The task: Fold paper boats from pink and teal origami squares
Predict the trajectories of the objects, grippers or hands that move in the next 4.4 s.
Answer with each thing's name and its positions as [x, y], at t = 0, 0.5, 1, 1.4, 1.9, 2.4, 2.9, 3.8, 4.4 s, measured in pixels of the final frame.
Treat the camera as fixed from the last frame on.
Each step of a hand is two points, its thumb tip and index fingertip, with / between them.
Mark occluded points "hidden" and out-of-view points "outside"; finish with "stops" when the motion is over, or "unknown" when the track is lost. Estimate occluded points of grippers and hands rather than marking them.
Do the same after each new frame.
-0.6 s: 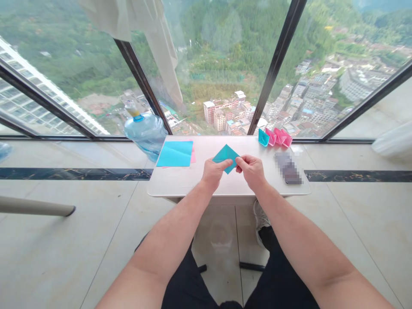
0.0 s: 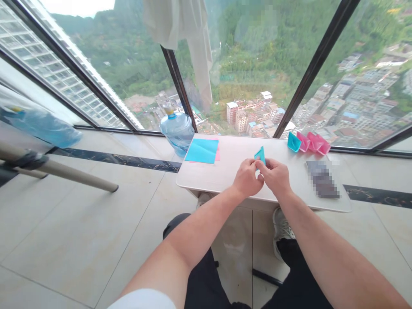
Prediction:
folded teal origami paper: [260, 156] [259, 164] [261, 162] [260, 166] [261, 167] [260, 166] [259, 169] [258, 165] [261, 168]
left hand: [262, 175]/[264, 162] [258, 162]/[253, 162] [257, 163]/[255, 164] [255, 162]/[254, 159] [252, 162]/[252, 161] [258, 162]/[254, 159] [259, 165]/[257, 166] [254, 161]/[252, 161] [260, 162]/[255, 163]
right hand: [257, 162]/[257, 162] [264, 165]/[264, 169] [266, 163]/[263, 169] [268, 167]/[261, 161] [271, 169]/[266, 166] [265, 164]/[263, 158] [260, 165]/[261, 167] [263, 162]/[262, 164] [262, 164]/[262, 167]

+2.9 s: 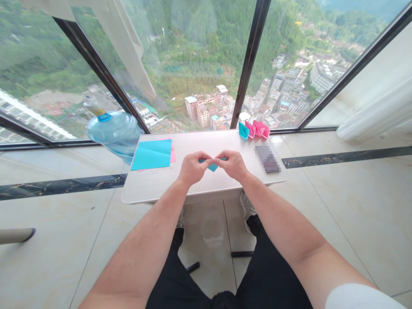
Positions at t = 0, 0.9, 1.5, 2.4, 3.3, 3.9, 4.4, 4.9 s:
folded teal origami paper: [213, 165] [212, 161] [215, 163] [210, 161] [206, 158] [214, 155] [214, 156] [211, 161]
left hand: [212, 160]/[211, 161] [208, 158]/[206, 158] [212, 157]/[209, 160] [205, 149]/[203, 158] [207, 149]/[207, 152] [217, 160]/[216, 151] [213, 158]/[214, 153] [212, 158]/[209, 153]
right hand: [213, 160]/[215, 162] [216, 156]/[216, 158] [215, 159]/[216, 162] [214, 158]/[215, 163] [210, 163]/[210, 160] [212, 160]/[215, 153] [212, 155]/[216, 154] [208, 163]/[213, 156]

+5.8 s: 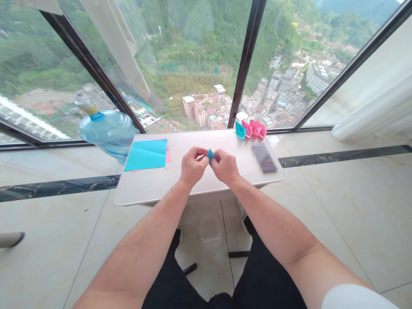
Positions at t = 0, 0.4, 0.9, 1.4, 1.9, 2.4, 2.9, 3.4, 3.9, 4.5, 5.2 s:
left hand: [207, 159]/[208, 154] [208, 164]/[213, 164] [208, 160]/[211, 155] [209, 156]/[207, 148] [207, 157]/[206, 149] [202, 160]/[205, 146] [204, 158]/[204, 148] [206, 158]/[203, 155] [205, 156]/[202, 153] [206, 151]/[208, 147] [213, 154]/[209, 155]
right hand: [212, 158]/[211, 160] [213, 161]/[211, 162] [214, 158]/[211, 156] [213, 155]/[208, 151] [213, 160]/[208, 158] [214, 159]/[214, 158] [215, 159]/[214, 156] [215, 158]/[216, 156] [216, 157]/[213, 155] [219, 151]/[213, 151] [209, 151]/[209, 150]

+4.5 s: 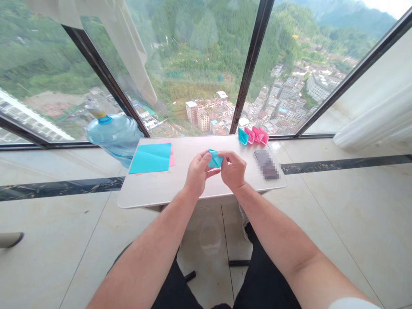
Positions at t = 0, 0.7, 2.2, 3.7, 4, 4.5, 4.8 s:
folded teal origami paper: [214, 160] [209, 157] [212, 161] [211, 162] [210, 162] [207, 159] [205, 162]
left hand: [212, 156]/[213, 152] [217, 160]/[213, 160] [211, 155]/[207, 160] [215, 160]/[213, 165] [215, 160]/[212, 166] [211, 159]/[210, 157] [210, 157]/[206, 154]
right hand: [224, 156]/[218, 157] [214, 156]/[214, 155] [212, 155]/[216, 160] [213, 157]/[214, 158] [214, 156]/[214, 158] [213, 158]/[212, 155] [212, 160]/[213, 157]

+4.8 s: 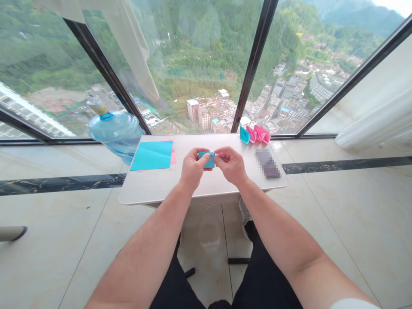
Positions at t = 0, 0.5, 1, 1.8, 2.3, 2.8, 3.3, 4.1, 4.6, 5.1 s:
folded teal origami paper: [207, 160] [205, 165] [205, 159] [205, 159] [206, 157] [210, 160] [210, 165] [212, 166] stops
left hand: [212, 155]/[208, 152] [209, 160]/[207, 154] [209, 155]/[208, 151] [212, 157]/[209, 152] [213, 156]/[207, 155] [215, 157]/[211, 157] [216, 158]/[211, 158] [214, 157]/[212, 160] [217, 158]/[213, 159] [221, 159]/[214, 161]
right hand: [214, 158]/[215, 154] [211, 167]/[210, 162] [211, 169]/[212, 168] [211, 167]/[210, 169] [213, 158]/[218, 156] [216, 157]/[215, 156] [217, 160]/[214, 161] [214, 158]/[213, 156] [214, 158]/[216, 158] [215, 156]/[219, 158]

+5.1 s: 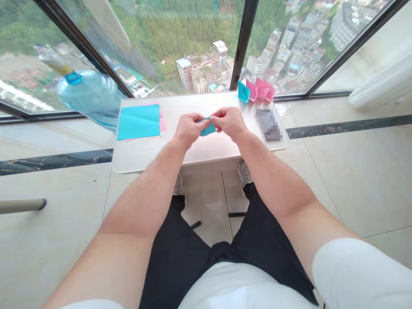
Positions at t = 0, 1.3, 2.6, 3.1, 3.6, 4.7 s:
folded teal origami paper: [207, 128] [210, 118] [202, 118] [205, 113] [197, 115] [202, 122]
left hand: [215, 121]/[207, 124] [216, 126]/[206, 123] [207, 119]/[201, 122] [208, 118]/[199, 116] [204, 116]/[195, 112] [205, 122]/[199, 116]
right hand: [207, 118]/[212, 120] [208, 121]/[209, 121] [206, 118]/[210, 124] [208, 119]/[211, 124] [201, 122]/[199, 122] [201, 124]/[203, 122]

